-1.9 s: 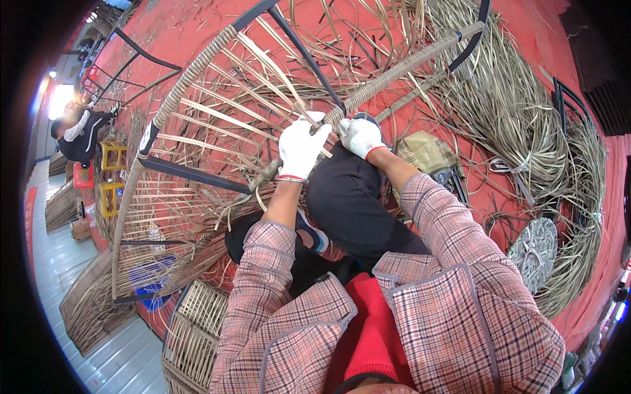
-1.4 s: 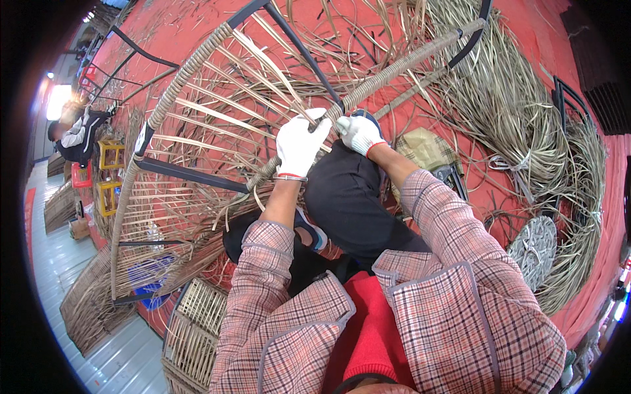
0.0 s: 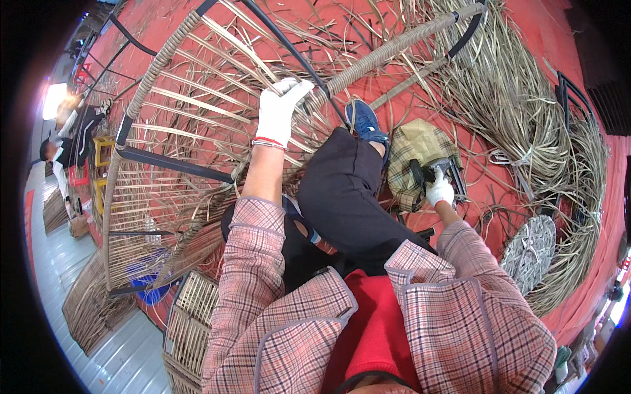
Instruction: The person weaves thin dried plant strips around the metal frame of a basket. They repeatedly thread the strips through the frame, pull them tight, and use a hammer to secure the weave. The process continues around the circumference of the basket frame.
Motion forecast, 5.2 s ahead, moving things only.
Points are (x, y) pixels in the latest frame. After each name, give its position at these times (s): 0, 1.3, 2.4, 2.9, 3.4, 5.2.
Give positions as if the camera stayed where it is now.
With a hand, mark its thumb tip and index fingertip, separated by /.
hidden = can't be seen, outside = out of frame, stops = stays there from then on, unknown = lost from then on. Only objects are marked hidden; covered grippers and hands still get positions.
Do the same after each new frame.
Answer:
partly woven metal basket frame: (232, 123) (246, 129) (247, 136) (247, 137) (248, 130) (232, 173)
dark gray pneumatic staple gun: (441, 173) (419, 153) (365, 155) (368, 153) (362, 153) hidden
thin tan weaving strip: (296, 97) (279, 61) (282, 60) (283, 57) (280, 59) (245, 19)
left hand: (307, 86)/(310, 88) (306, 74)/(313, 77) (310, 74)/(315, 78) (309, 77)/(316, 80) (308, 76)/(316, 80) (270, 73)/(244, 51)
right hand: (427, 185)/(437, 168) (419, 172)/(420, 154) (379, 158)/(373, 137) (370, 160)/(373, 139) (367, 159)/(372, 135) (250, 23)/(275, 10)

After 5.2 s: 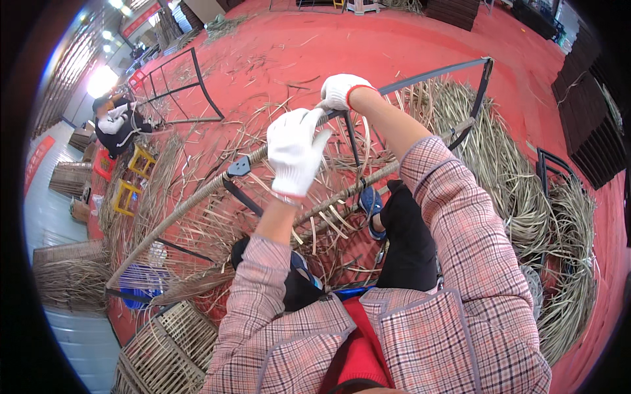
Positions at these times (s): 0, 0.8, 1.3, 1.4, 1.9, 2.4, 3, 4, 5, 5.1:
partly woven metal basket frame: (286, 192) (298, 189) (296, 188) (297, 189) (301, 191) (297, 190) (293, 187) (297, 183) stops
thin tan weaving strip: (319, 106) (391, 61) (336, 135) (349, 129) (318, 96) (367, 99) (463, 118) (465, 91) (330, 124) (329, 120)
left hand: (329, 137)/(322, 122) (326, 115)/(317, 113) (322, 115)/(317, 119) (325, 115)/(320, 114) (330, 125)/(319, 109) (328, 126)/(324, 110) (326, 119)/(320, 103) (323, 114)/(322, 103) (327, 104)/(324, 113) (327, 103)/(323, 117)
right hand: (318, 109)/(331, 105) (504, 96)/(508, 80) (337, 146)/(342, 146) (349, 136)/(353, 138) (316, 96)/(321, 90) (521, 109)/(529, 114) (545, 144)/(535, 141) (579, 127)/(583, 129) (334, 130)/(333, 118) (331, 128)/(331, 119)

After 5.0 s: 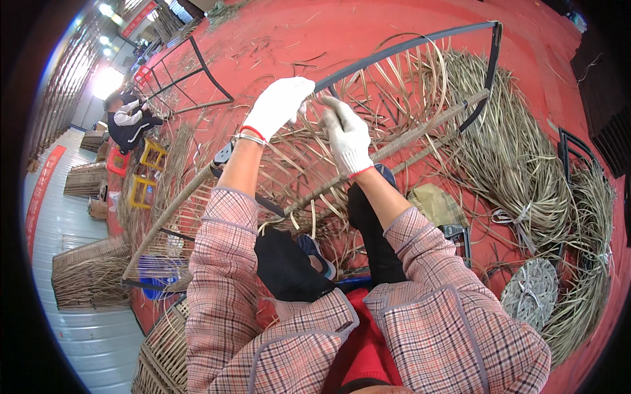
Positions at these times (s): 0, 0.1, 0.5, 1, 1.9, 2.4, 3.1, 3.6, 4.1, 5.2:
partly woven metal basket frame: (286, 172) (286, 174) (282, 174) (285, 167) (288, 155) (282, 159) (276, 172) (278, 182) (275, 171) (273, 175)
thin tan weaving strip: (317, 106) (316, 102) (321, 118) (329, 128) (351, 149) (349, 138) (347, 157) (339, 169) (323, 165) (337, 163)
left hand: (310, 85)/(310, 95) (311, 85)/(310, 99) (290, 81)/(296, 76) (342, 150)/(343, 141) (336, 142)/(337, 143) (337, 140)/(339, 136) (339, 147)/(339, 148) (339, 155)/(338, 158) (326, 149)/(326, 147) (327, 148)/(331, 149)
right hand: (322, 113)/(321, 99) (319, 111)/(319, 100) (325, 123)/(334, 125) (352, 156)/(356, 157) (348, 161)/(356, 162) (348, 165)/(357, 167) (370, 196)/(375, 194) (369, 190)/(369, 184) (370, 182)/(369, 180) (377, 183)/(377, 183)

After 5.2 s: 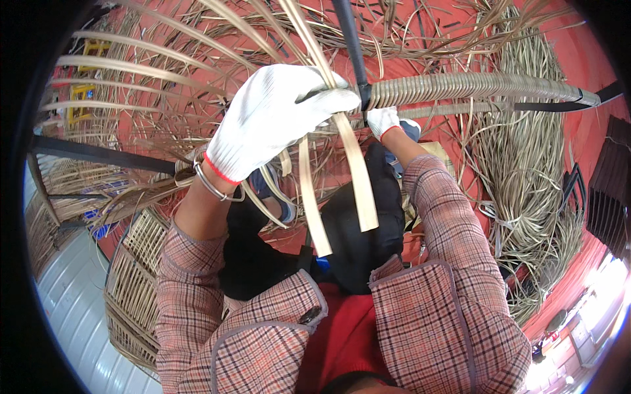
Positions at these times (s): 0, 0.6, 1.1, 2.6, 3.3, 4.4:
partly woven metal basket frame: (222, 94) (230, 99) (230, 95) (234, 91) (228, 102) (266, 85)
thin tan weaving strip: (347, 138) (389, 99) (396, 90) (401, 96) (373, 114) (391, 104)
left hand: (335, 102)/(341, 99) (345, 90)/(347, 73) (362, 89)/(335, 67) (358, 87)/(339, 73) (333, 102)/(355, 85) (352, 95)/(351, 84)
right hand: (372, 114)/(372, 113) (380, 119)/(379, 117) (376, 111)/(380, 110) (379, 131)/(381, 129) (366, 145)/(369, 144) (390, 141)/(394, 138)

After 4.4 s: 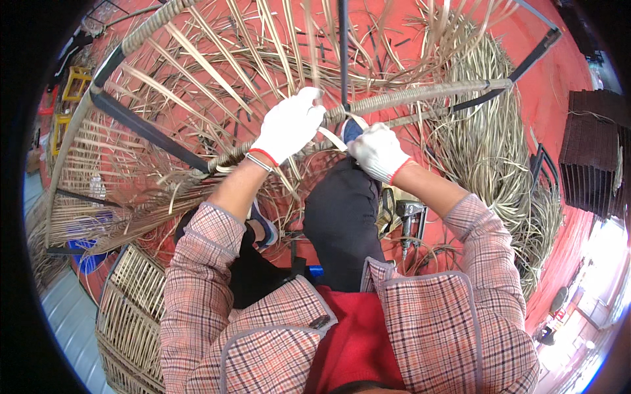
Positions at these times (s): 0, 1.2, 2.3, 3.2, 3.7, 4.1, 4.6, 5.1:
partly woven metal basket frame: (246, 108) (230, 111) (230, 116) (232, 117) (237, 121) (233, 120) (240, 127) (234, 102)
thin tan weaving strip: (353, 116) (330, 91) (336, 136) (340, 138) (342, 139) (342, 138) (348, 121) (325, 77)
left hand: (319, 111)/(317, 103) (329, 124)/(333, 105) (335, 141)/(339, 130) (341, 139)/(331, 129) (346, 140)/(332, 124) (347, 135)/(335, 118) (352, 136)/(335, 117) (342, 92)/(330, 87)
right hand: (356, 149)/(359, 147) (339, 58)/(342, 55) (340, 142)/(343, 136) (342, 157)/(344, 154) (341, 166)/(344, 161) (343, 155)/(343, 157) (361, 95)/(351, 107) (404, 185)/(411, 185)

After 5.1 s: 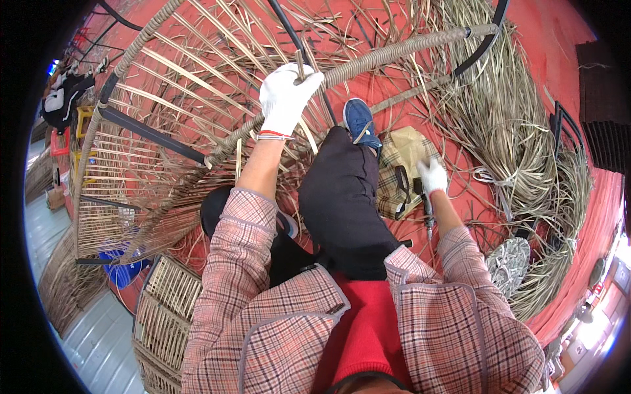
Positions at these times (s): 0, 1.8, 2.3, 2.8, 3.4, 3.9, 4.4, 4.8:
partly woven metal basket frame: (222, 108) (228, 115) (230, 116) (231, 105) (230, 112) (207, 162) (179, 212) (175, 256)
dark gray pneumatic staple gun: (423, 190) (360, 146) (358, 143) (367, 128) hidden hidden hidden hidden
thin tan weaving strip: (300, 67) (303, 60) (303, 56) (299, 51) (310, 118) (310, 118) (244, 93) (240, 150)
left hand: (320, 77)/(309, 75) (319, 71)/(317, 70) (317, 69)/(316, 68) (312, 63)/(313, 67) (316, 128)/(287, 131) (278, 168)/(259, 173) (250, 133)/(247, 118) (253, 247)/(268, 242)
right hand: (416, 161)/(425, 161) (358, 150)/(359, 125) (359, 151)/(359, 120) (370, 144)/(377, 119) (459, 31)/outside (381, 3)/outside (344, 49)/(374, 27) (284, 163)/(209, 133)

